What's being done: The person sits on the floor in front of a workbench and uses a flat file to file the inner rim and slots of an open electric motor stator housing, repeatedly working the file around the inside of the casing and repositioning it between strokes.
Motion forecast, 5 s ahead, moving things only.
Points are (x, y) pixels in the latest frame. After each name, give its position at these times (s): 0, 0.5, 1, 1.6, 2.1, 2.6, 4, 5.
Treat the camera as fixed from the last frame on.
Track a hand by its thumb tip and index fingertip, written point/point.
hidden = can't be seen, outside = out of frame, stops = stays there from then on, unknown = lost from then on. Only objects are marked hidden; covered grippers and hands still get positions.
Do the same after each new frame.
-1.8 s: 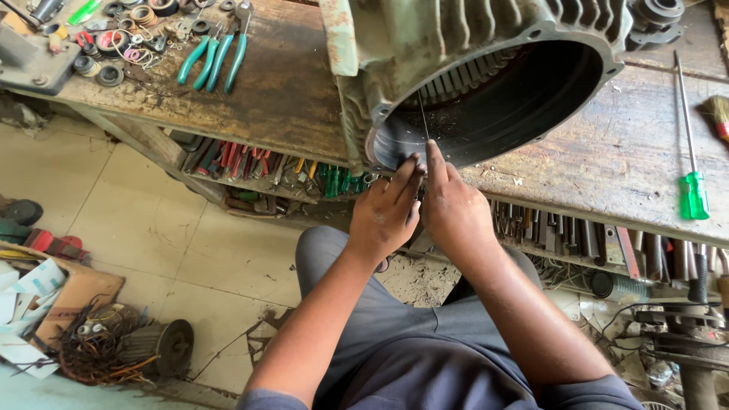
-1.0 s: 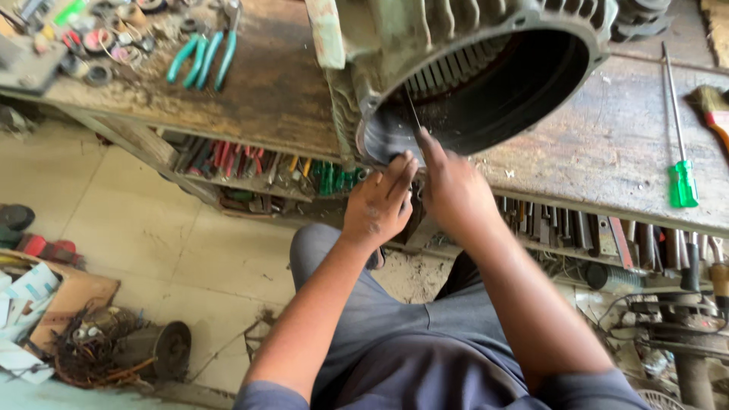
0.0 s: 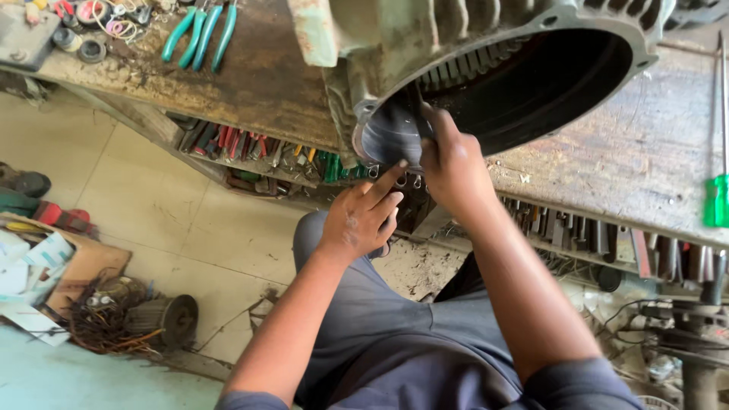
thin flat metal file blade: (418, 112) (427, 130) (424, 124) (421, 122) (420, 114) (422, 118) (433, 131) (431, 142)
left hand: (391, 209)/(395, 196) (397, 209)/(396, 201) (401, 209)/(397, 201) (402, 210)/(398, 203) (405, 208)/(398, 205) (406, 202)/(403, 194) (409, 202)/(405, 196) (413, 201)/(407, 197)
right hand: (429, 149)/(428, 115) (436, 158)/(431, 120) (434, 150)/(432, 118) (432, 151)/(431, 119) (429, 145)/(429, 113) (429, 153)/(426, 118) (449, 186)/(446, 153) (454, 206)/(451, 176)

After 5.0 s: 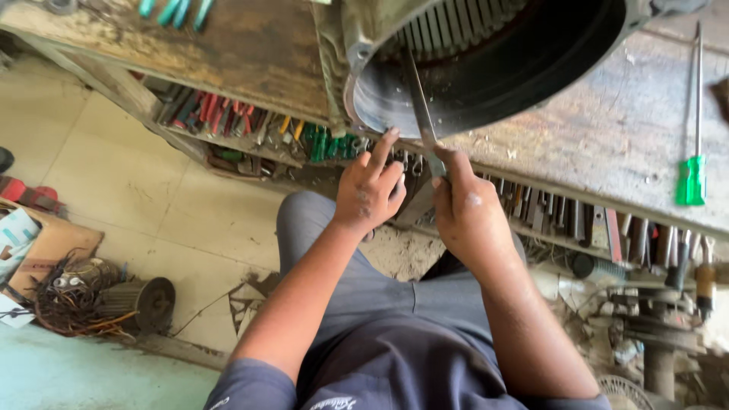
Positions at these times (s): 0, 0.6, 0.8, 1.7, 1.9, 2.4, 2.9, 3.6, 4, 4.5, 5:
thin flat metal file blade: (421, 112) (421, 101) (423, 97) (415, 78) (416, 66) (420, 95) (418, 91) (412, 86) (408, 74) (409, 83) (414, 89)
right hand: (442, 178)/(440, 148) (442, 165)/(441, 141) (445, 166)/(442, 137) (417, 104)/(418, 64) (424, 115)/(425, 73) (427, 129)/(433, 91) (418, 112)/(424, 82) (409, 90)/(413, 58) (399, 84)/(408, 58) (406, 113)/(414, 80) (417, 126)/(427, 102)

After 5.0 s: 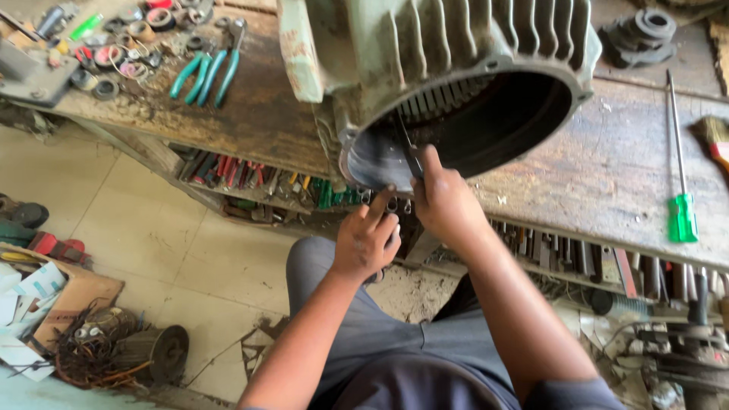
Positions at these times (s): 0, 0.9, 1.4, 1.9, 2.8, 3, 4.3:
thin flat metal file blade: (408, 146) (398, 132) (399, 143) (399, 143) (399, 143) (399, 123) (401, 134)
right hand: (413, 178)/(420, 157) (383, 131)/(396, 105) (637, 234)/(680, 203) (728, 299)/outside (406, 173)/(431, 131) (389, 144)/(405, 103) (412, 187)/(407, 139)

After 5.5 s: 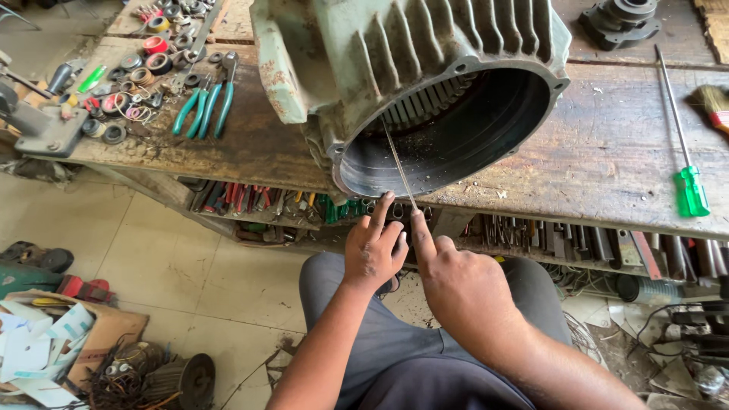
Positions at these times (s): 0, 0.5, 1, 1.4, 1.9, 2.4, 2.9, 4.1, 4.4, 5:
thin flat metal file blade: (400, 169) (381, 126) (386, 135) (384, 130) (384, 129) (384, 131) (384, 132) (386, 138) stops
left hand: (401, 235)/(395, 233) (401, 235)/(396, 231) (401, 236)/(398, 227) (399, 235)/(393, 232) (400, 235)/(394, 230) (400, 237)/(401, 219) (401, 236)/(400, 218) (402, 237)/(400, 221) stops
right hand: (438, 267)/(422, 208) (399, 183)/(391, 128) (402, 194)/(394, 140) (397, 192)/(391, 133) (396, 197)/(392, 135) (397, 199)/(393, 137) (394, 200)/(393, 138) (390, 199)/(390, 135) (378, 215)/(388, 137) (393, 206)/(390, 138)

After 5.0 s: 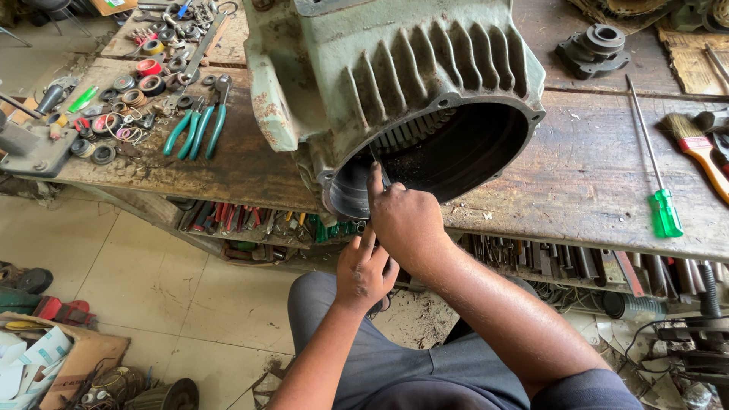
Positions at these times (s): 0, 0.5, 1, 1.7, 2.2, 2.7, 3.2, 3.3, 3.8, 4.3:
right hand: (382, 227)/(380, 162) (390, 228)/(384, 170) (381, 198)/(374, 148) (383, 205)/(378, 158) (380, 204)/(375, 159) (383, 199)/(377, 156) (384, 209)/(377, 160) (387, 214)/(380, 164) (383, 197)/(378, 151) (382, 200)/(378, 152)

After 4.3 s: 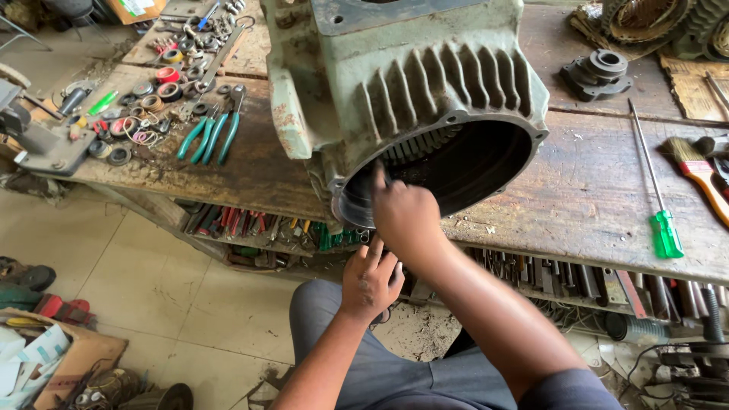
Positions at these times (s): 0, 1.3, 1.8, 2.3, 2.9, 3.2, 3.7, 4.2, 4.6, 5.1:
thin flat metal file blade: (385, 173) (392, 186) (392, 188) (400, 198) (388, 168) (391, 177) (394, 206) (396, 197) (390, 190) (388, 181)
right hand: (387, 211)/(384, 164) (398, 210)/(396, 178) (396, 215)/(397, 184) (417, 246)/(411, 203) (395, 210)/(393, 166) (398, 231)/(401, 187) (412, 260)/(414, 208) (410, 259)/(412, 213) (404, 251)/(404, 206) (396, 226)/(397, 192)

